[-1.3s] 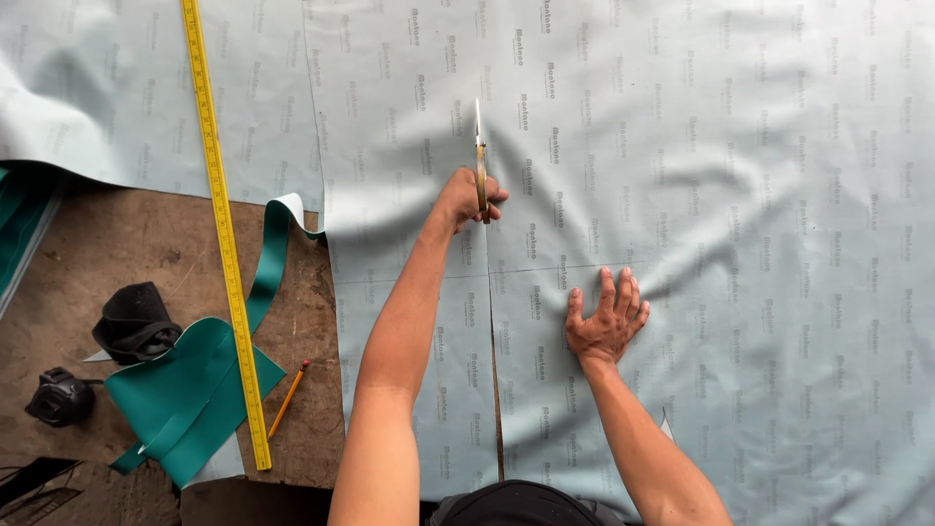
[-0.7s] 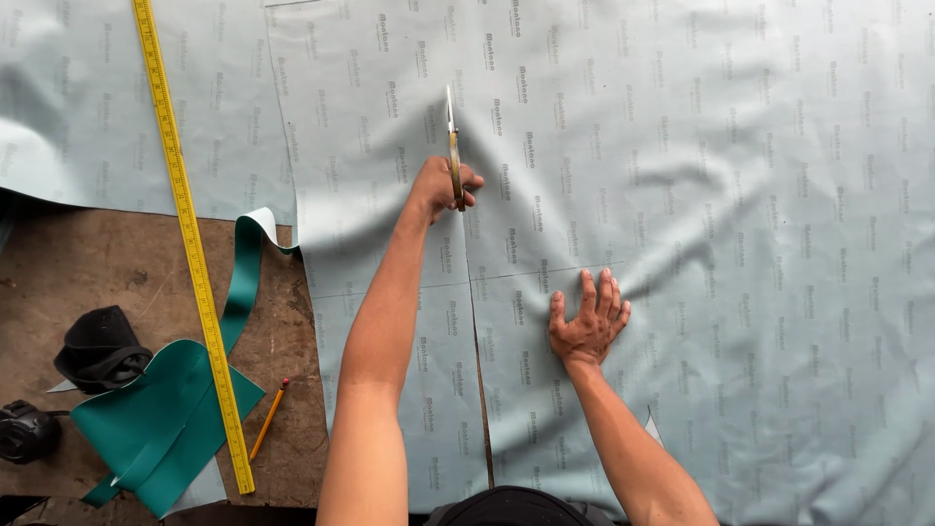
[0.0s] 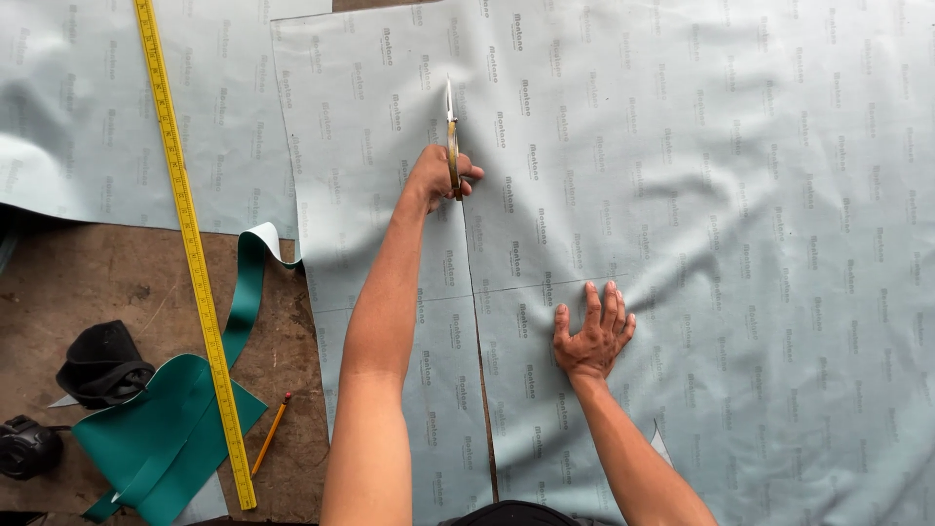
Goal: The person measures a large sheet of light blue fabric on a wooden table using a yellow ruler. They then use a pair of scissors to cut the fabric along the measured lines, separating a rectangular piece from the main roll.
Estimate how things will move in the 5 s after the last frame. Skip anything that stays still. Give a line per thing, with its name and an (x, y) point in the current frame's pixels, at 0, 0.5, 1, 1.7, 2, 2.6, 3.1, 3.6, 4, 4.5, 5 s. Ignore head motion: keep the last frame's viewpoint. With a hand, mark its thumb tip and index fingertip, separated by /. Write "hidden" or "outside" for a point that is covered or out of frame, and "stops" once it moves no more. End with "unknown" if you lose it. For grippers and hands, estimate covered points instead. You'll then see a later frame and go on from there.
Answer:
gold-handled scissors: (453, 140) (454, 124) (450, 108) (448, 85) (449, 76) (445, 56) (444, 41) (451, 29) (475, 370) (376, 474) outside
left hand: (468, 168)/(469, 173) (470, 153)/(477, 159) (464, 137)/(475, 143) (462, 116)/(472, 122) (462, 106)/(471, 112) (461, 90)/(471, 93) (459, 77)/(469, 83) (476, 66)/(473, 72) (493, 389)/(484, 389) (405, 495)/(387, 487) outside
right hand: (560, 307)/(589, 285) (562, 307)/(590, 283) (562, 307)/(590, 283) (562, 305)/(589, 282) (562, 306)/(590, 282) (563, 306)/(590, 281) (563, 306)/(590, 282) (564, 304)/(592, 281) (562, 301)/(590, 277) (453, 460)/(468, 395) (457, 451)/(456, 410)

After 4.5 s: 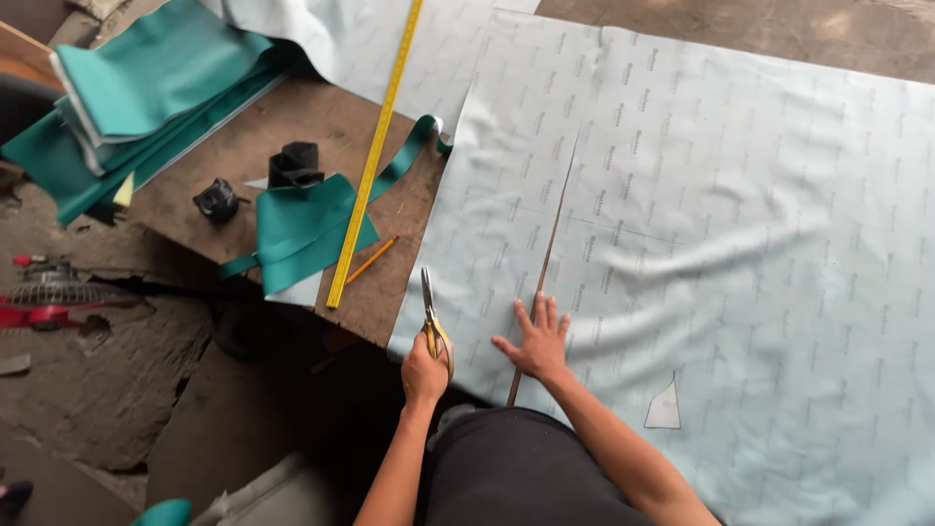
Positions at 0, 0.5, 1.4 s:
gold-handled scissors: (432, 321) (415, 402) (394, 402)
rectangular light blue fabric piece: (501, 202) (501, 202) (585, 273)
left hand: (448, 345)/(434, 340) (438, 416)/(427, 421) (419, 411)/(409, 427)
right hand: (494, 339)/(522, 299) (495, 343)/(508, 309) (704, 370)/(678, 355)

